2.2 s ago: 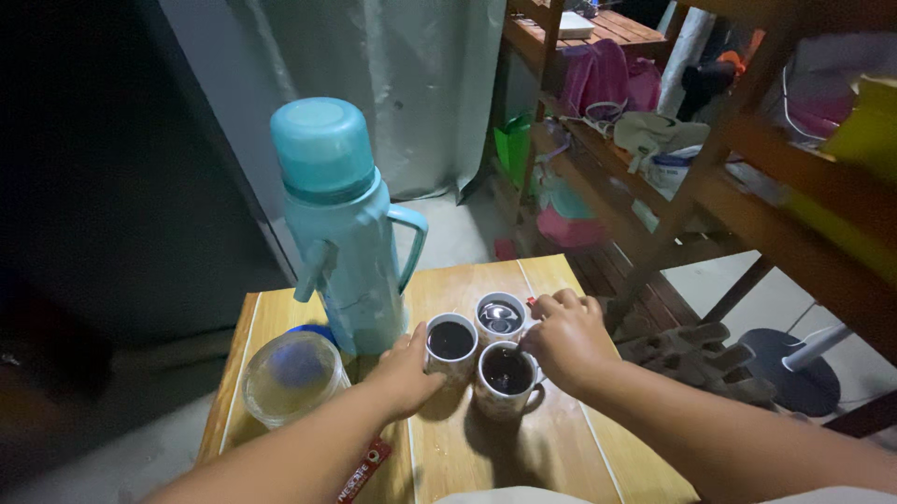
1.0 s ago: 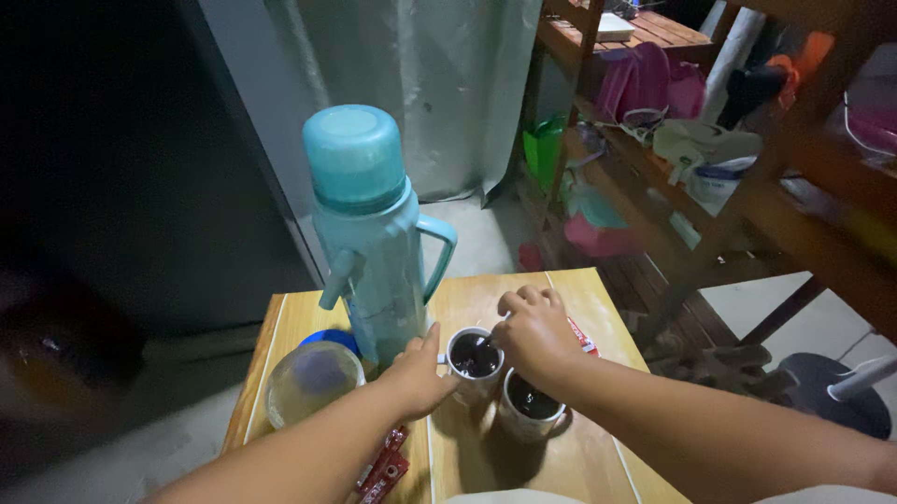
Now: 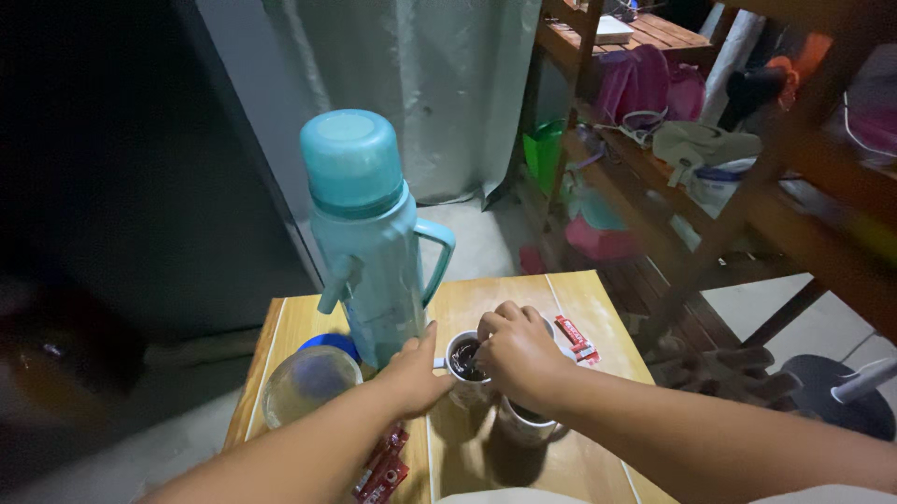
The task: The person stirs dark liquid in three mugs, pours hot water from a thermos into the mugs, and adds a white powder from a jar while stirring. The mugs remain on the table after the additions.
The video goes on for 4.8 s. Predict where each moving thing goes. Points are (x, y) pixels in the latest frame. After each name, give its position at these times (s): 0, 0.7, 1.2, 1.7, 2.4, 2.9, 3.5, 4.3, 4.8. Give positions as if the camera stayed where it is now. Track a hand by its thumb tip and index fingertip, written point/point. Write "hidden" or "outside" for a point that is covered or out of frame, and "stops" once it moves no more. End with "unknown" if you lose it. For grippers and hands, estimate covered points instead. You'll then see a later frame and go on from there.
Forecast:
metal spoon: (478, 351) (485, 347) (493, 311) (540, 331) (533, 331) (542, 323) (533, 324) (546, 306) (561, 351)
right hand: (490, 371)/(488, 370) (493, 352)/(491, 350) (524, 313)/(521, 304) (552, 333)/(550, 329) (539, 333)/(541, 330) (548, 329)/(548, 330) (540, 332)/(536, 326) (572, 309)/(572, 301) (593, 327)/(600, 326)

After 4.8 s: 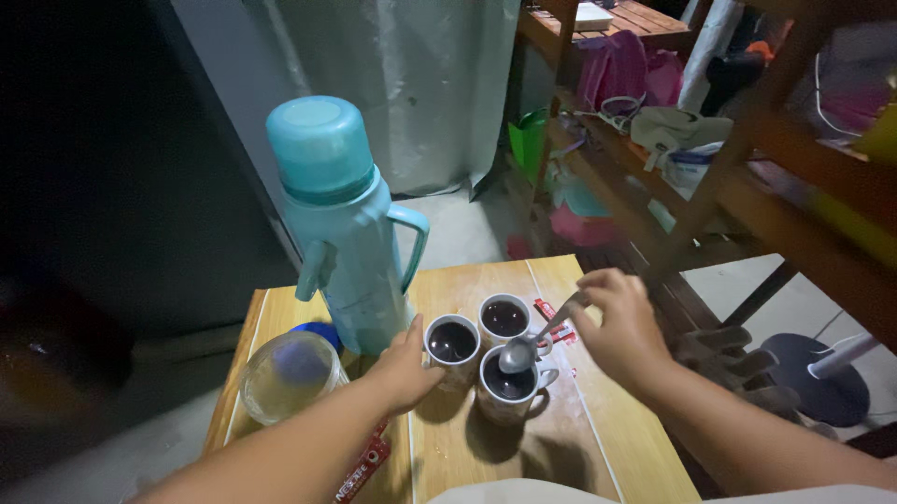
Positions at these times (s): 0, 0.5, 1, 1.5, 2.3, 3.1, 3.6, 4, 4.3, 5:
metal spoon: (541, 335) (520, 345) (523, 350) (525, 346) (481, 328) (481, 331) hidden hidden hidden hidden
left hand: (441, 373)/(413, 312) (440, 377)/(415, 315) (436, 376)/(411, 316) (434, 379)/(415, 318) (432, 372)/(405, 314) (435, 366)/(403, 311) (413, 368)/(379, 307) (163, 387)/(87, 326) outside unknown
right hand: (572, 310)/(578, 309) (531, 349)/(520, 342) (533, 343)/(535, 340) (529, 344)/(529, 341) (493, 327)/(501, 324) (509, 311)/(518, 311) (485, 300)/(488, 278) (204, 366)/(205, 294) outside outside

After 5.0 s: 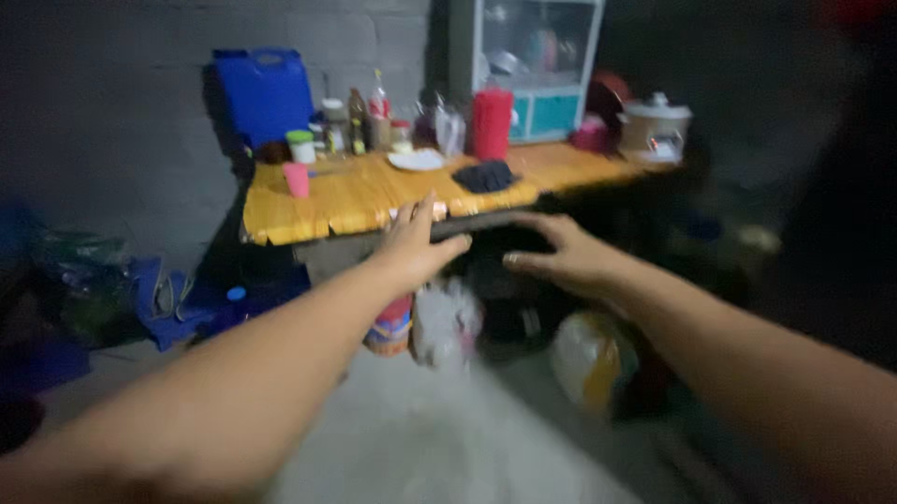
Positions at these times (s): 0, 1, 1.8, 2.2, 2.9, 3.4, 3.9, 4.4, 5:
clear jar of white powder: (401, 140) (401, 140) (401, 140) (405, 148) (413, 145) (421, 122) (465, 144) (572, 206) (846, 375)
red jar lid: (401, 125) (401, 125) (401, 125) (404, 130) (413, 126) (423, 95) (466, 107) (590, 162) outside
left hand: (468, 242)/(427, 186) (385, 148)/(364, 121) (396, 139)/(382, 121) (412, 141)/(393, 128) (420, 138)/(403, 117) (428, 121)/(421, 106) (465, 135)/(476, 123) (584, 190)/(604, 159) outside
right hand: (509, 262)/(517, 217) (415, 143)/(423, 122) (415, 136)/(413, 119) (416, 150)/(420, 135) (414, 147)/(422, 125) (421, 103)/(432, 101) (457, 112)/(481, 109) (570, 169)/(614, 180) outside

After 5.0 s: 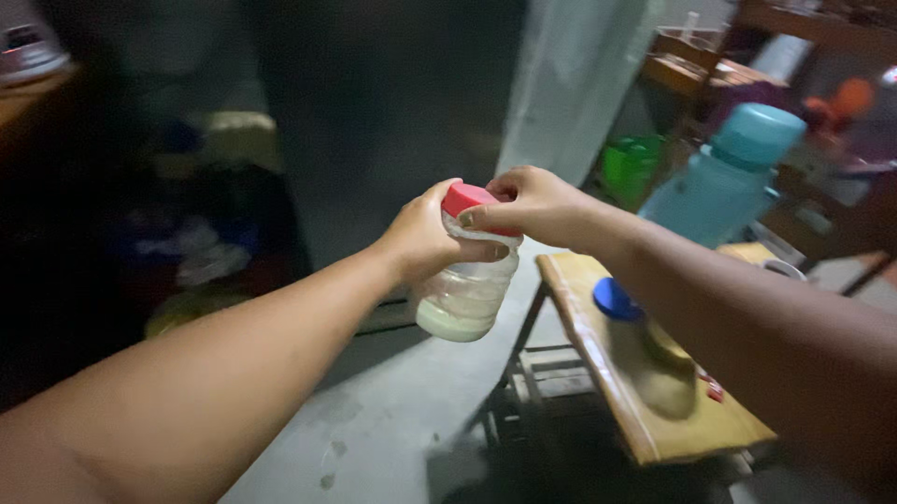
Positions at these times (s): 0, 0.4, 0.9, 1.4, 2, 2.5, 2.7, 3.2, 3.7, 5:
metal spoon: hidden hidden hidden hidden hidden hidden hidden hidden (755, 270) (812, 223)
clear jar of white powder: (465, 277) (553, 247) (668, 224) (769, 292) (808, 295) (849, 327) (820, 325) (782, 308) (762, 317) (737, 302)
red jar lid: (478, 206) (571, 192) (662, 170) (718, 243) (751, 243) (756, 298) (755, 333) (744, 370) (729, 355) (729, 355)
left hand: (495, 259)/(459, 180) (594, 226)/(577, 182) (717, 208)/(662, 142) (830, 285)/(727, 206) (859, 282)/(767, 215) (857, 336)/(758, 252) (820, 342)/(734, 268) (788, 323)/(710, 262) (771, 333)/(693, 278) (749, 308)/(686, 275)
right hand: (469, 220)/(483, 214) (576, 194)/(578, 183) (729, 172)/(659, 136) (816, 242)/(738, 196) (888, 258)/(789, 212) outside/(821, 259) (872, 347)/(816, 289) (825, 350)/(792, 322) (758, 265)/(744, 264) (837, 214)/(817, 211)

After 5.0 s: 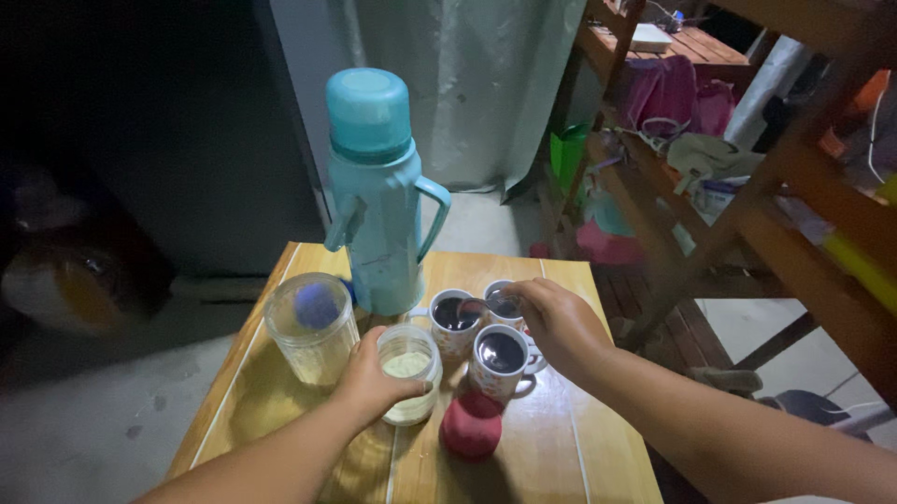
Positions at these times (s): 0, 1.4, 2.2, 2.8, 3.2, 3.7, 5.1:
metal spoon: (491, 304) (391, 361) (413, 338) (458, 299) (485, 272) (496, 285) (450, 342)
clear jar of white powder: (406, 375) (393, 379) (389, 367) (389, 372) (403, 379) (426, 385) (426, 377)
left hand: (426, 386)/(391, 329) (388, 381)/(381, 322) (383, 373)/(379, 312) (394, 377)/(387, 307) (412, 397)/(402, 311) (436, 395)/(416, 328) (420, 398)/(405, 324)
right hand: (520, 300)/(509, 289) (401, 359)/(395, 353) (454, 297)/(443, 308) (519, 265)/(503, 274) (522, 246)/(514, 249) (526, 278)/(516, 275) (469, 292)/(466, 302)

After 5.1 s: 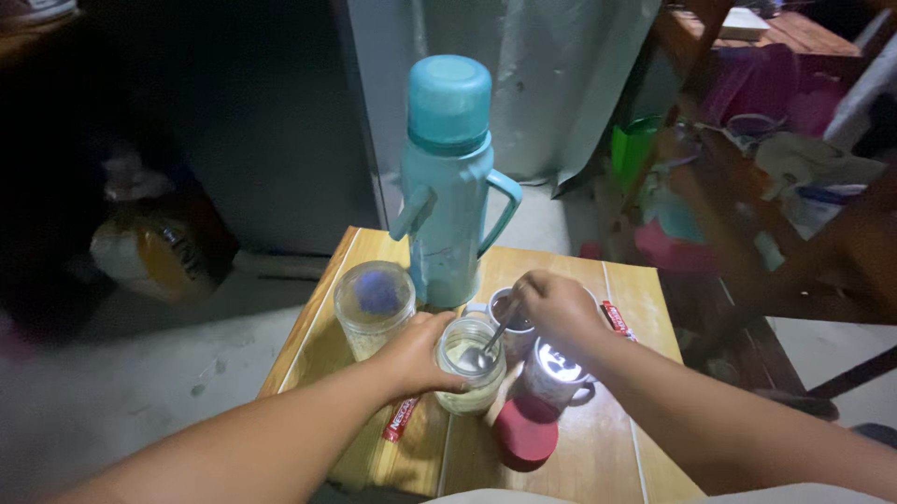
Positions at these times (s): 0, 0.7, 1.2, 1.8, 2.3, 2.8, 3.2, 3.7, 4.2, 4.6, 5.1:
metal spoon: (496, 336) (587, 295) (573, 310) (584, 313) (491, 313) (488, 325) (486, 333) (519, 295) (582, 268) (587, 277) (580, 272)
clear jar of white powder: (468, 368) (451, 358) (448, 359) (454, 361) (457, 370) (457, 365) (463, 364) (451, 362) (439, 362) stops
left hand: (462, 388)/(451, 313) (493, 351)/(486, 274) (501, 344)/(488, 280) (502, 314)/(484, 279) (457, 293)/(459, 297) (451, 310)/(456, 303) (458, 301)/(467, 306) (454, 279)/(460, 291) (467, 284)/(467, 281) stops
right hand: (520, 287)/(515, 296) (643, 257)/(630, 266) (602, 302)/(595, 295) (617, 306)/(610, 299) (520, 294)/(514, 289) (465, 340)/(464, 341) (510, 289)/(507, 298) (567, 260)/(554, 269) (634, 253)/(621, 253) (643, 261)/(631, 262) (621, 261)/(619, 258)

